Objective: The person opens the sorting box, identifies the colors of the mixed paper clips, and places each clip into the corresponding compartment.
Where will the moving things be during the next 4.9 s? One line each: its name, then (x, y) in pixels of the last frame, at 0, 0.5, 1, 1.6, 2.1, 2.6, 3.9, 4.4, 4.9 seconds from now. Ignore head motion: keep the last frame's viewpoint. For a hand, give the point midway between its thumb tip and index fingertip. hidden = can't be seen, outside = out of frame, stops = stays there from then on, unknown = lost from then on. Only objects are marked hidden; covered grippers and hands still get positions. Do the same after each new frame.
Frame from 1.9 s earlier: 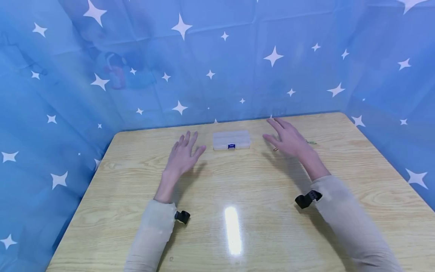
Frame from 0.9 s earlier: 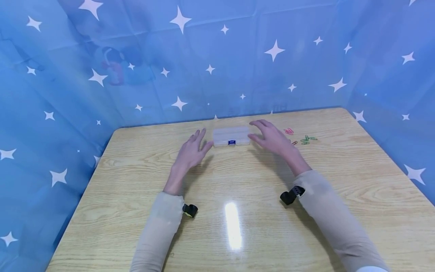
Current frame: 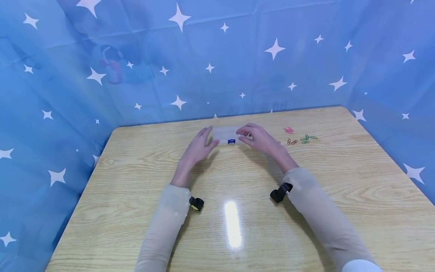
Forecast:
right hand: (243, 136) (241, 139) (240, 140) (240, 139) (240, 142) (243, 138) (251, 132) (251, 128) (251, 123)

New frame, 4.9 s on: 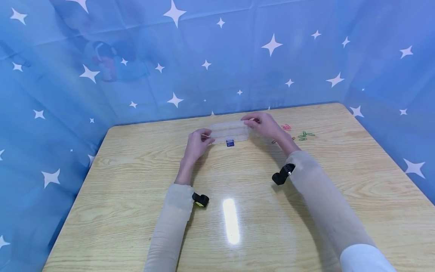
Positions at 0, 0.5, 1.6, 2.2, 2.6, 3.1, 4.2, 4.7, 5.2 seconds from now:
right hand: (248, 121) (248, 115) (250, 119) (251, 121) (254, 121) (260, 120) (285, 120) (295, 124) (295, 126)

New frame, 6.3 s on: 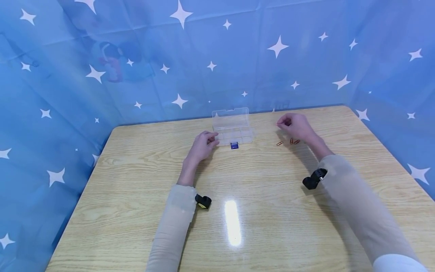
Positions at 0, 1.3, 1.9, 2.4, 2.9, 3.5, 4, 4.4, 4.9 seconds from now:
pink paper clip: (277, 125) (248, 135) stops
right hand: (283, 125) (255, 134) (255, 135) (266, 128) (277, 125) (291, 123) (299, 129) (300, 131) (300, 132)

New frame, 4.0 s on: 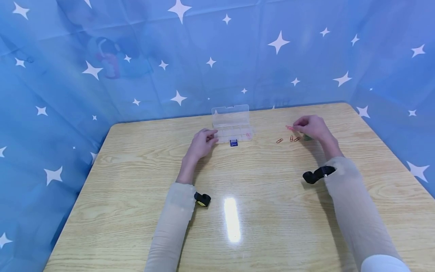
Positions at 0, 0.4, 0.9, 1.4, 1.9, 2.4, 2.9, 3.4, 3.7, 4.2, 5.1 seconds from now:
pink paper clip: (292, 129) (292, 129) (291, 129) (289, 128) (281, 128) (271, 127) (261, 129) (252, 130) (249, 133) (249, 135) (247, 137)
right hand: (299, 126) (300, 129) (301, 129) (297, 128) (290, 129) (280, 128) (270, 130) (262, 132) (258, 133) (257, 133) (268, 131)

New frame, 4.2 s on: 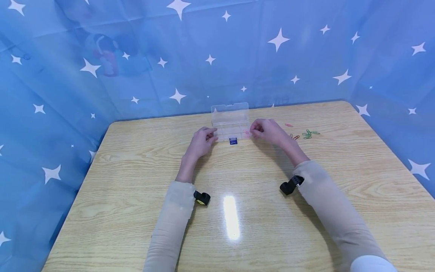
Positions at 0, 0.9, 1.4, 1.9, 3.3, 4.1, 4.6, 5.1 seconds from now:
pink paper clip: (289, 125) hidden hidden hidden (288, 125) (287, 125) (278, 126) (271, 128)
right hand: (257, 132) (267, 129) (277, 128) (286, 127) (296, 127) (295, 126) (288, 128) (280, 129)

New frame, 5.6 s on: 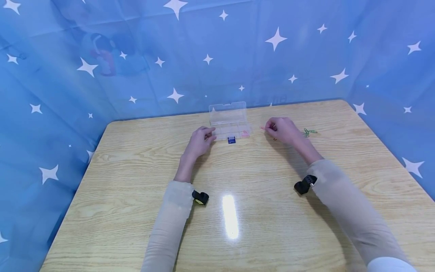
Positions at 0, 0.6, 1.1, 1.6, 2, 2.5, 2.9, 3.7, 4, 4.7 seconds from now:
pink paper clip: (263, 128) (252, 129) (247, 131) stops
right hand: (272, 129) (262, 129) (257, 130) (255, 131) (255, 130) (261, 131) (268, 129) (281, 131) (284, 134) (285, 138)

